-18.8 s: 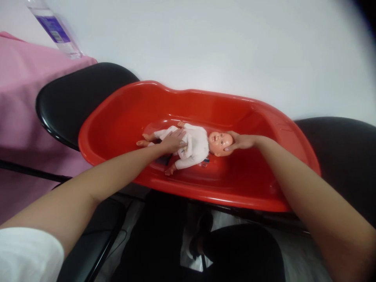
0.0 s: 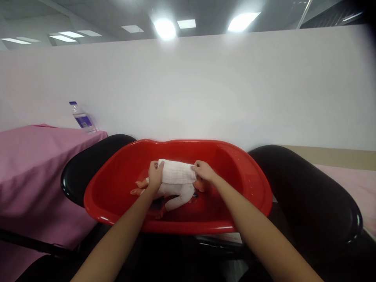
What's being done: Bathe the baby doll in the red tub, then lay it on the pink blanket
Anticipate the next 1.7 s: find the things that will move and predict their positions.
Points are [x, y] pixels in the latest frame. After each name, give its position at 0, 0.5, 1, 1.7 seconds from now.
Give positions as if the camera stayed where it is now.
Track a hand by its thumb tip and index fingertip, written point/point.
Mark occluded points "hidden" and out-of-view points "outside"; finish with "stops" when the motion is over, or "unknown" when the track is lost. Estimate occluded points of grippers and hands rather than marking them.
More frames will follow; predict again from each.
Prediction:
small white washcloth: [177, 172] [183, 181] [179, 186] [192, 206]
left hand: [163, 162]/[161, 164] [181, 170]/[180, 168] [178, 190]/[181, 178] [179, 199]/[191, 191]
right hand: [192, 167]/[195, 169] [184, 167]/[181, 172] [186, 192]/[180, 191] [196, 215]/[197, 216]

